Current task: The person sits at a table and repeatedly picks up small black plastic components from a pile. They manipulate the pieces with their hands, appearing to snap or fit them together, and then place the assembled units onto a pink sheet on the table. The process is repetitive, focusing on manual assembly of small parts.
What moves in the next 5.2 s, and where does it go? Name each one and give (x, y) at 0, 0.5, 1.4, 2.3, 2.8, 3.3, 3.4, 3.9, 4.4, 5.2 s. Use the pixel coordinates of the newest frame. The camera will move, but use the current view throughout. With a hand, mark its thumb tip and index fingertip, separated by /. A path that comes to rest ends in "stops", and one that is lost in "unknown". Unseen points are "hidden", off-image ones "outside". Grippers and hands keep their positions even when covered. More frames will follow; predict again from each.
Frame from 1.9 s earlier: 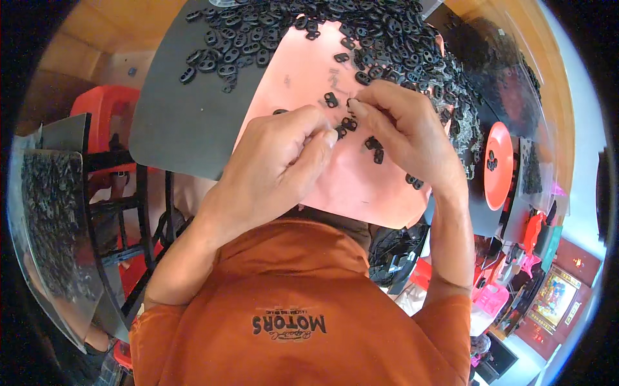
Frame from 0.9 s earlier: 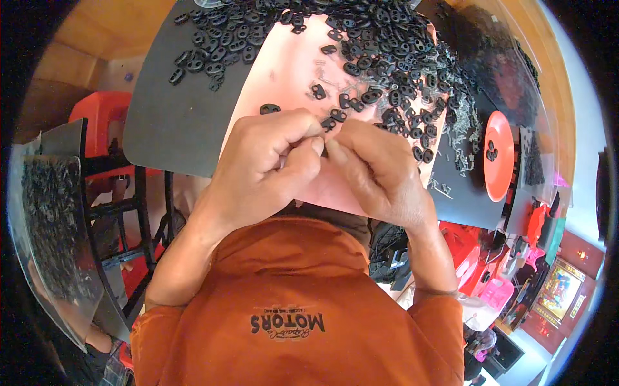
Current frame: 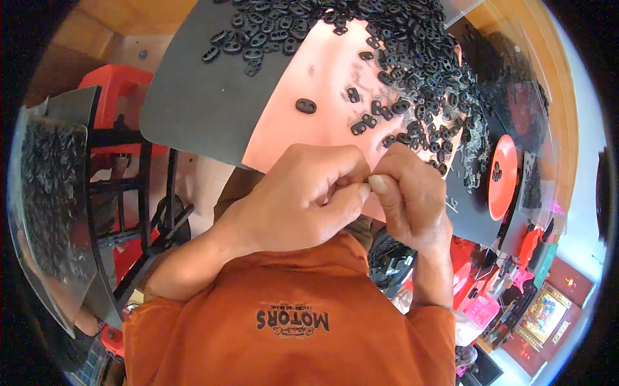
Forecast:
black plastic cord-lock insert: (368, 180) (356, 159) (347, 149) (354, 142) (360, 150) (357, 154) (352, 157) (356, 159) (358, 161) (357, 164)
small metal spring: hidden hidden hidden (374, 130) (363, 141) hidden hidden hidden hidden hidden
left hand: (358, 187)/(361, 188) (345, 160)/(341, 166) (338, 141)/(358, 148) (344, 145)/(346, 153) (351, 153)/(356, 155) (349, 151)/(341, 159) (346, 155)/(339, 163) (350, 158)/(343, 169) (346, 159)/(340, 169) (345, 162)/(340, 171)
right hand: (360, 184)/(373, 175) (389, 100)/(386, 90) (370, 145)/(378, 137) (381, 135)/(382, 133) (371, 142)/(372, 145) (362, 146)/(370, 151) (360, 151)/(370, 157) (384, 149)/(384, 137) (375, 69)/(376, 58) (390, 78)/(391, 69)

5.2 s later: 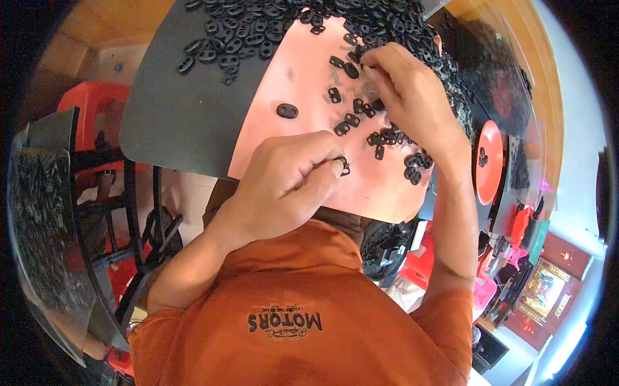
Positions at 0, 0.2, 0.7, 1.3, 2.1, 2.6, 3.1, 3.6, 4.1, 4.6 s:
black oval two-hole cord-lock housing: (287, 111) (287, 111) (287, 111) (325, 102) (370, 157) (367, 159) (345, 157) (344, 162) (365, 167) (363, 168)
left hand: (331, 165)/(327, 174) (332, 167)/(326, 174) (331, 177)/(328, 180) (328, 179)/(324, 182) (332, 168)/(331, 181) (336, 168)/(330, 181) (328, 160)/(334, 172) (325, 164)/(330, 178) (336, 170)/(327, 185) (336, 174)/(328, 186)
right hand: (371, 75)/(371, 66) (377, 84)/(373, 69) (342, 108)/(335, 90) (324, 103)/(340, 98) (377, 140)/(365, 153) (372, 145)/(364, 156) (344, 168)/(341, 142) (348, 159)/(344, 154) (375, 142)/(367, 163) (368, 149)/(365, 167)

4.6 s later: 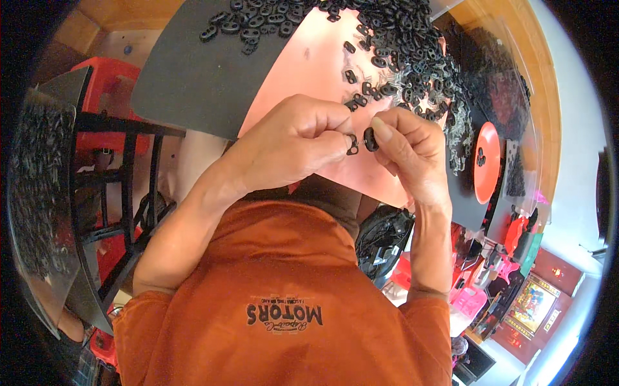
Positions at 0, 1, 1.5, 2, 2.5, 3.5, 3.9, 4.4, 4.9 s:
black plastic cord-lock insert: (352, 145) (356, 132) (366, 139) (352, 145) (345, 153) hidden hidden hidden hidden
black oval two-hole cord-lock housing: (370, 139) (360, 131) (370, 139) (358, 142) (347, 153) (463, 161) (482, 164) hidden hidden
left hand: (344, 145)/(335, 156) (347, 137)/(348, 148) (353, 131)/(356, 144) (344, 131)/(332, 155) (340, 142)/(323, 163) (341, 134)/(326, 155) (342, 142)/(329, 160) (339, 150)/(324, 160) (344, 153)/(328, 163)
right hand: (375, 123)/(371, 142) (367, 125)/(367, 124) (346, 152)/(358, 115) (335, 168)/(357, 120) (321, 170)/(360, 154) (408, 145)/(404, 144) (491, 157)/(485, 159) (397, 76)/(393, 64) (364, 58)/(366, 56)

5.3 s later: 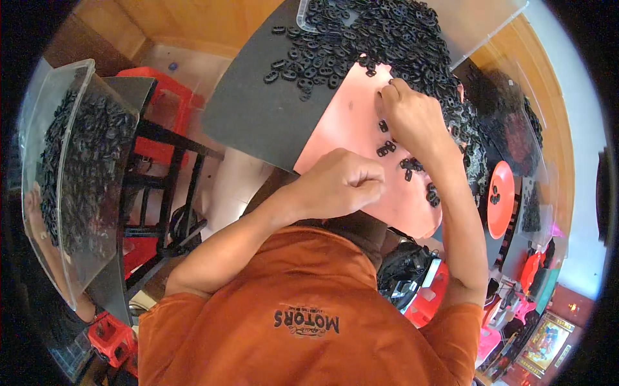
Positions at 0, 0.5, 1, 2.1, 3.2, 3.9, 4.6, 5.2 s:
black plastic cord-lock insert: (384, 128) (384, 167) (373, 173) (381, 177) (381, 170) (383, 173) (380, 182) (382, 184)
small metal spring: hidden hidden hidden hidden (388, 167) (388, 171) (390, 179) (390, 185)
left hand: (379, 186)/(366, 194) (376, 169)/(371, 178) (366, 179)/(360, 185) (371, 179)/(361, 190) (375, 172)/(370, 184) (376, 175)/(373, 185) (374, 182)/(364, 190) (373, 183)/(363, 195)
right hand: (394, 103)/(396, 104) (391, 178)/(393, 172) (377, 176)/(385, 175) (397, 113)/(405, 114) (394, 163)/(390, 164) (392, 164)/(391, 170) (385, 177)/(391, 181) (403, 155)/(402, 152)

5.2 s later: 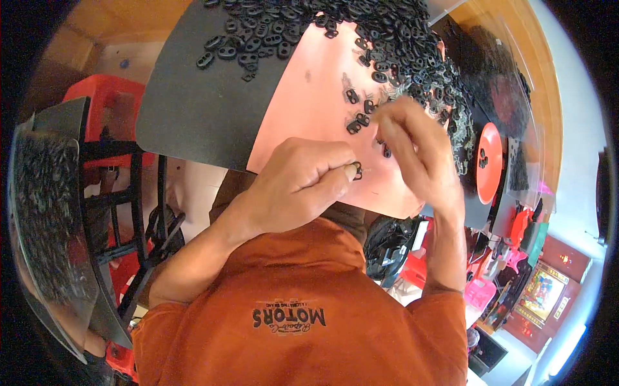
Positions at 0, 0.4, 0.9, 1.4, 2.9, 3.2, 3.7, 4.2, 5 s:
black plastic cord-lock insert: (356, 171) (354, 171) (352, 169) (349, 167) (346, 165) (346, 165) (345, 165) (316, 156) (319, 151)
left hand: (345, 170)/(335, 183) (343, 169)/(335, 181) (341, 169)/(331, 181) (340, 170)/(321, 178) (336, 167)/(326, 179) (339, 169)/(329, 180) (337, 165)/(323, 177) (310, 152)/(313, 161) (313, 150)/(316, 160)
right hand: (379, 131)/(378, 126) (362, 77)/(361, 64) (401, 106)/(400, 96) (386, 105)/(390, 99) (382, 117)/(379, 104) (371, 101)/(375, 95) (371, 116)/(375, 105) (363, 107)/(370, 98) (366, 123)/(368, 111)

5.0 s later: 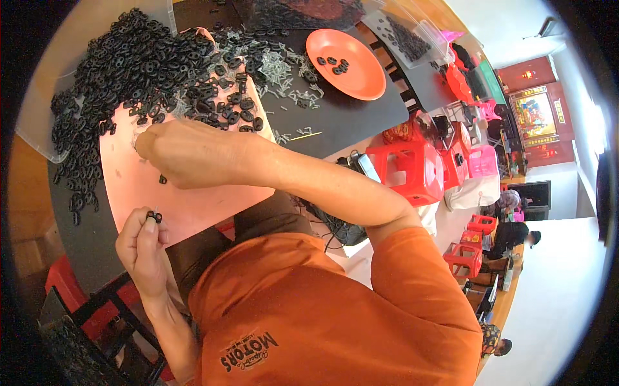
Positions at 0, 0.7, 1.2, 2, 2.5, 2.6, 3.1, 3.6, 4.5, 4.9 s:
black plastic cord-lock insert: (154, 216) (162, 208) (165, 207) (163, 208) (157, 215) (153, 217) (151, 215) (151, 210) (149, 201) (158, 193)
small metal spring: hidden (166, 199) (169, 199) (166, 199) (160, 202) (159, 202) (153, 205) (152, 201) hidden hidden
left hand: (148, 220)/(158, 222) (158, 214)/(167, 225) (161, 215)/(169, 228) (160, 215)/(162, 233) (154, 219)/(161, 223) (150, 221)/(158, 222) (149, 219)/(155, 223) (147, 212)/(157, 221) (145, 205)/(157, 208) (153, 201)/(163, 199)
right hand: (170, 164)/(163, 154) (167, 159)/(162, 155) (181, 152)/(176, 146) (149, 145)/(140, 140) (152, 160)/(141, 152) (146, 168)/(141, 154) (145, 164)/(143, 153) (140, 165)/(141, 157) (146, 163)/(149, 161) (163, 135)/(166, 129)

